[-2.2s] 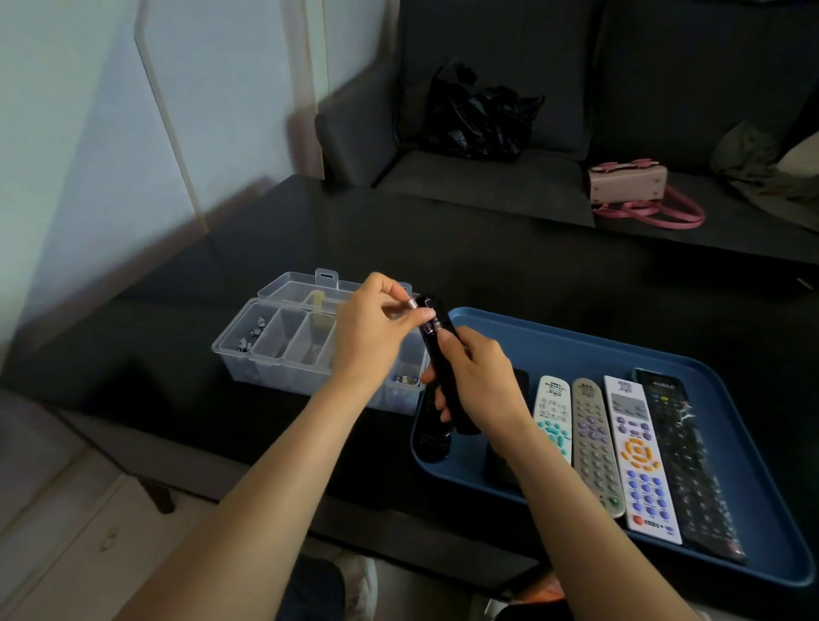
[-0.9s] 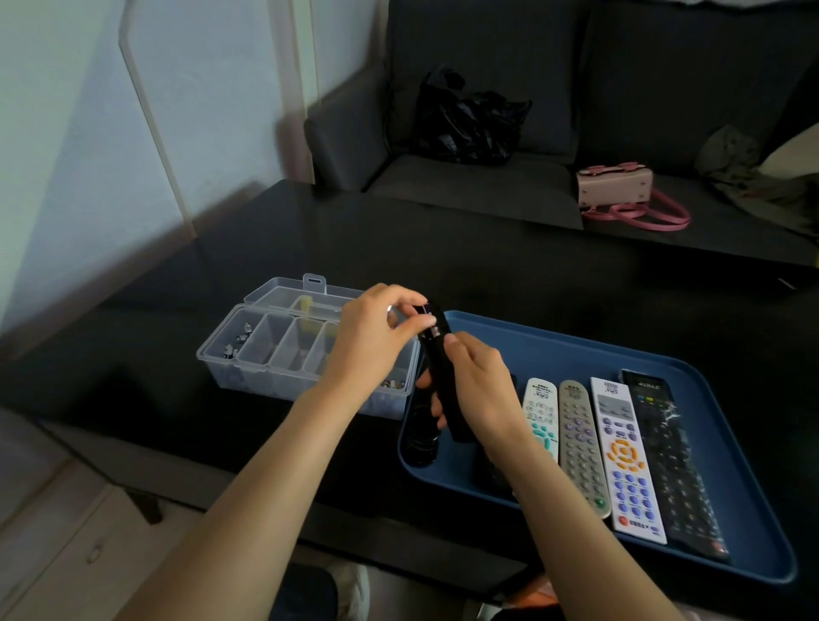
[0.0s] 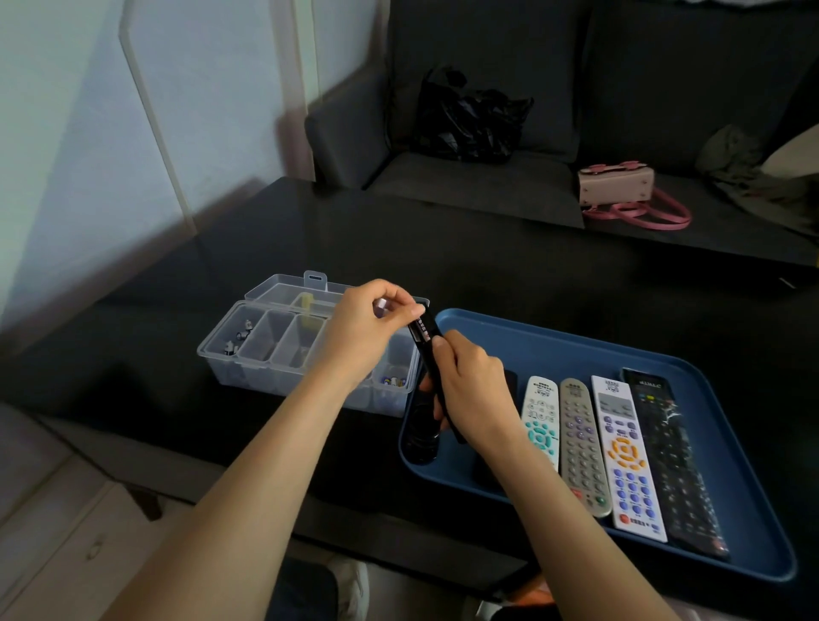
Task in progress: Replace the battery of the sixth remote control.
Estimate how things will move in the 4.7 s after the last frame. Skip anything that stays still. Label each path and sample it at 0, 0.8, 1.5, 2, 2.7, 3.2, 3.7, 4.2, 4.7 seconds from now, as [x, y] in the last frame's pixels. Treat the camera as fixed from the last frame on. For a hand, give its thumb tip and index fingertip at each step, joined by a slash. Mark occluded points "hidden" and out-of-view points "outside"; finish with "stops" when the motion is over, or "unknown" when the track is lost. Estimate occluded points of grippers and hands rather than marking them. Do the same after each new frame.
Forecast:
slim black remote control: [436, 373] [446, 366] [443, 370] [442, 370] [432, 360] [325, 330] [303, 333] [415, 329] [452, 344]
dark purple battery: [422, 329] [433, 319] [430, 325] [428, 330] [413, 308] hidden hidden hidden hidden
left hand: [417, 300]/[415, 302] [428, 309]/[427, 297] [425, 302]/[421, 298] [418, 298]/[419, 306] [407, 279]/[401, 285] [243, 301]/[250, 302] [240, 310]/[252, 301] [370, 311]/[382, 305] [385, 358]/[391, 352]
right hand: [434, 341]/[427, 364] [448, 329]/[431, 351] [445, 331]/[430, 355] [444, 336]/[433, 359] [434, 325]/[420, 347] [326, 292]/[304, 311] [302, 296]/[283, 313] [420, 288]/[397, 310] [463, 308]/[440, 324]

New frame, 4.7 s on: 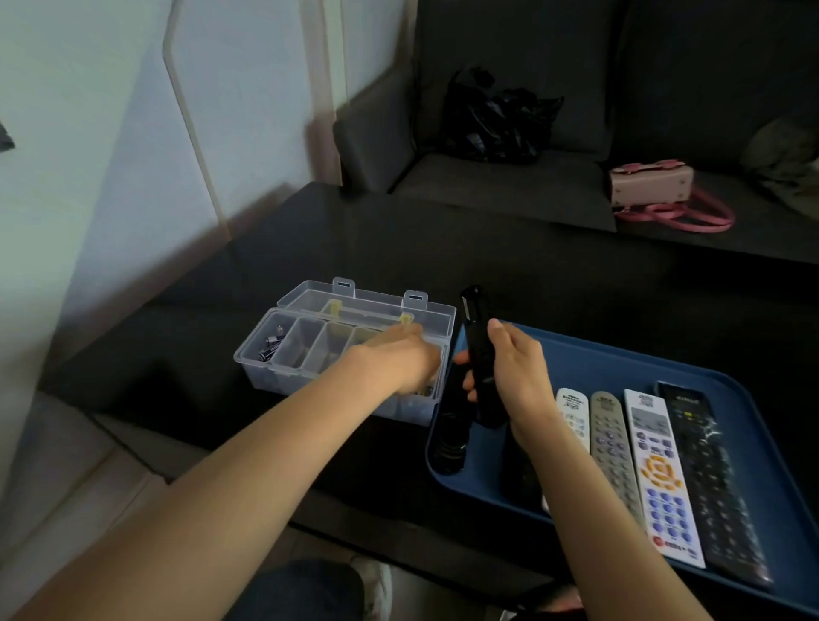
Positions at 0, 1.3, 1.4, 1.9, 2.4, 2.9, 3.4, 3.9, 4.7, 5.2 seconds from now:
slim black remote control: [481, 356] [467, 361] [465, 361] [465, 363] [457, 374] [455, 373] [460, 371] [467, 370] [462, 373] [469, 376]
left hand: [413, 368]/[419, 361] [409, 315]/[403, 326] [408, 317]/[412, 325] [418, 405]/[429, 404] [419, 402]/[424, 387] [407, 375]/[411, 377] [416, 372]/[412, 380] [400, 373]/[422, 389] [424, 401]/[425, 395] [399, 296]/[415, 298]
right hand: [493, 320]/[469, 336] [474, 329]/[452, 346] [472, 328]/[451, 345] [475, 327]/[452, 350] [464, 337]/[445, 358] [462, 338]/[440, 354] [468, 335]/[445, 355] [473, 336]/[453, 359] [467, 337]/[447, 364] [476, 341]/[449, 361]

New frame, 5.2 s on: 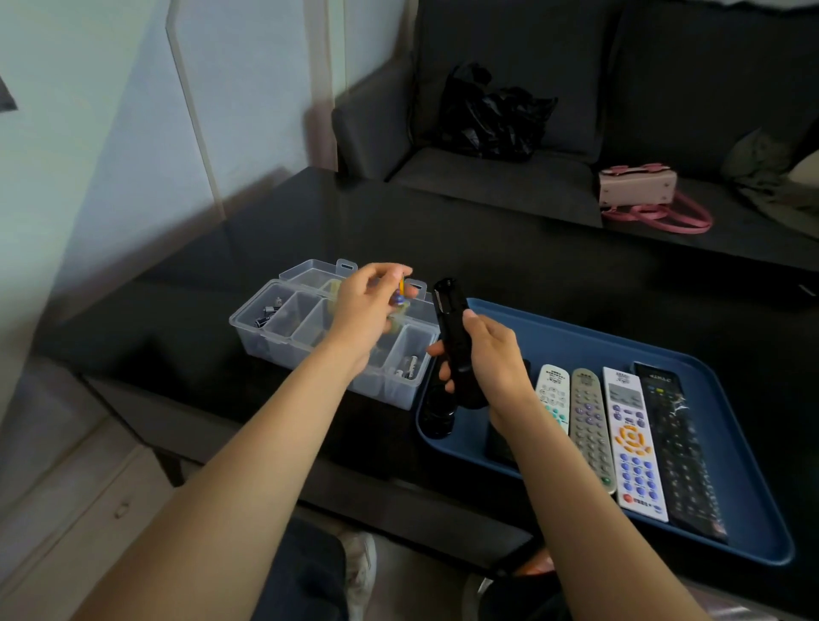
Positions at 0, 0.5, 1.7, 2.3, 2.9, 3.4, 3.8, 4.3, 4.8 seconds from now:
slim black remote control: [459, 344] [458, 344] [456, 347] [476, 340] [471, 342] [472, 347] [475, 348] [494, 349] [545, 359]
blue and orange battery: [399, 300] [386, 294] hidden hidden hidden [460, 300] [471, 299] [484, 297] [540, 311]
blue and orange battery: [401, 286] [426, 298] [439, 301] [463, 294] [456, 296] [463, 297] [468, 298] [475, 299] [531, 313]
left hand: [396, 267]/[411, 271] [422, 279]/[419, 290] [437, 284]/[435, 281] [419, 279]/[437, 250] [447, 276]/[458, 263] [467, 300]/[460, 290] [470, 306]/[472, 293] [494, 315]/[488, 284] [491, 303]/[488, 293]
right hand: [467, 311]/[441, 330] [465, 312]/[439, 329] [461, 313]/[439, 333] [484, 306]/[459, 319] [478, 309]/[452, 324] [477, 313]/[451, 327] [482, 313]/[455, 328] [503, 319]/[477, 334] [551, 325]/[530, 337]

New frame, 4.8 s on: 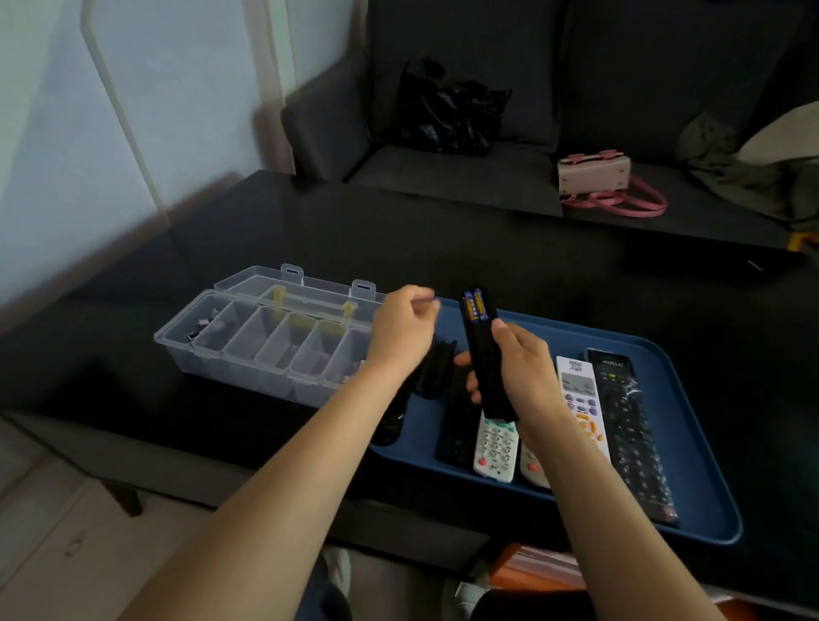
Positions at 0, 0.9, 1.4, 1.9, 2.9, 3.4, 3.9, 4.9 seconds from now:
slim black remote control: [488, 355] [504, 348] [499, 352] [485, 347] [470, 364] [469, 360] [470, 351] [469, 349]
black battery cover: [436, 368] [451, 313] [439, 304] [429, 306] [436, 299] [439, 308] [450, 319] [454, 317]
left hand: [434, 300]/[433, 290] [445, 302]/[458, 291] [447, 315]/[472, 300] [447, 305]/[429, 296] [451, 297]/[442, 299] [457, 304]/[427, 280] [472, 318]/[442, 278] [417, 307]/[420, 261]
right hand: [493, 319]/[471, 333] [503, 313]/[477, 325] [466, 319]/[459, 324] [453, 333]/[455, 334] [479, 314]/[438, 344] [473, 318]/[438, 340] [494, 304]/[451, 329] [473, 334]/[452, 313]

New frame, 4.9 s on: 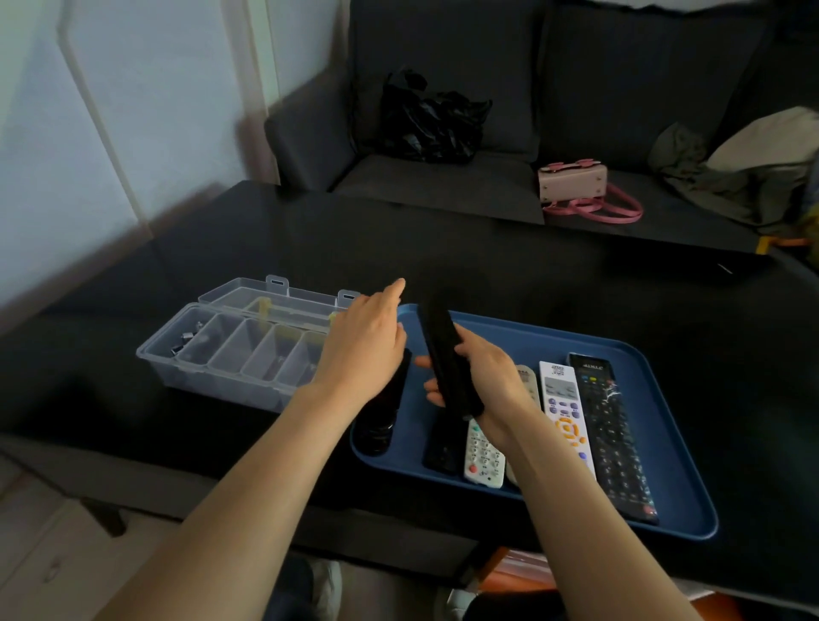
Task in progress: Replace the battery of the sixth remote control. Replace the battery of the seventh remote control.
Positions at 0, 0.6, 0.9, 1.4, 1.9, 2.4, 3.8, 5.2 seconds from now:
slim black remote control: [449, 359] [410, 403] [400, 423] [398, 438] stops
black remote control with round pad: [381, 408] [372, 413] [365, 413] [363, 411] [361, 391] [374, 349] [374, 361] [367, 354]
left hand: [400, 316]/[402, 271] [379, 379]/[397, 367] [377, 381]/[406, 364] [359, 412]/[364, 321] [355, 332]/[353, 305] [375, 288]/[380, 284] [371, 291]/[387, 283] [357, 280]/[358, 280]
right hand: [455, 342]/[434, 322] [400, 385]/[427, 377] [421, 381]/[431, 375] [376, 367]/[403, 342] [390, 350]/[398, 340] [418, 304]/[375, 333] [388, 335]/[368, 349] [395, 320]/[372, 346]

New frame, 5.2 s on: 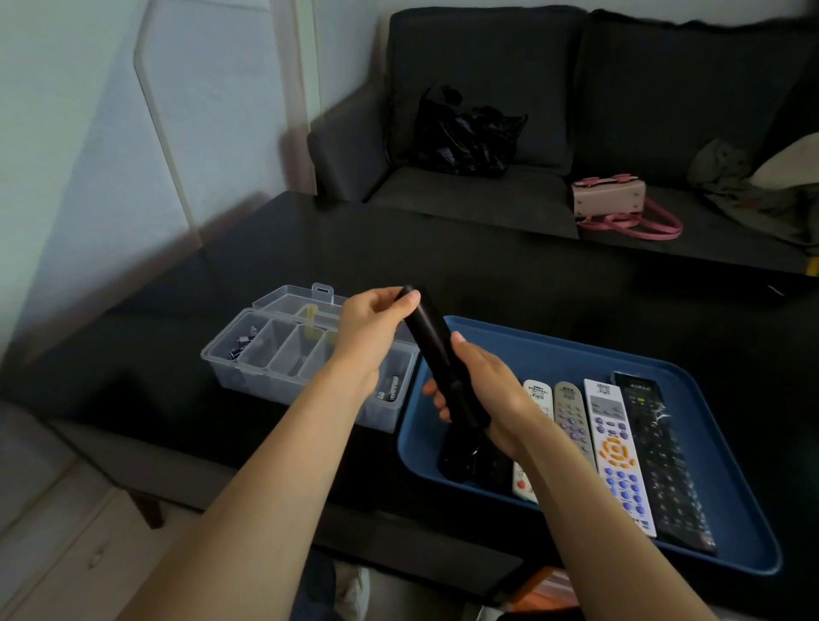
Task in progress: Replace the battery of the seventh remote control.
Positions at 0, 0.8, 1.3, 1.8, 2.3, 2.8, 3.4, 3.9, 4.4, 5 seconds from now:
black remote control with round pad: [449, 366] [489, 370] [460, 372] [461, 372] [462, 369] [464, 365] [461, 367] [466, 366] [455, 368] [471, 363]
black battery cover: [424, 320] [447, 400] [434, 401] stops
purple battery: hidden [470, 321] [435, 323] [433, 321] hidden hidden hidden hidden hidden hidden
purple battery: hidden [480, 320] [443, 322] [444, 325] [443, 319] [446, 318] [441, 324] [451, 323] [436, 307] [452, 317]
left hand: [413, 292]/[413, 292] [446, 400]/[453, 390] [449, 324]/[437, 290] [444, 317]/[432, 305] [450, 328]/[437, 310] [443, 322]/[434, 296] [419, 303]/[422, 304] [442, 312]/[440, 295] [450, 306]/[436, 296] [451, 323]/[444, 287]
right hand: [450, 332]/[426, 356] [488, 344]/[472, 351] [458, 346]/[439, 345] [456, 342]/[441, 338] [459, 341]/[441, 335] [460, 338]/[444, 330] [456, 342]/[442, 341] [462, 338]/[447, 332] [453, 338]/[432, 345] [471, 334]/[452, 329]

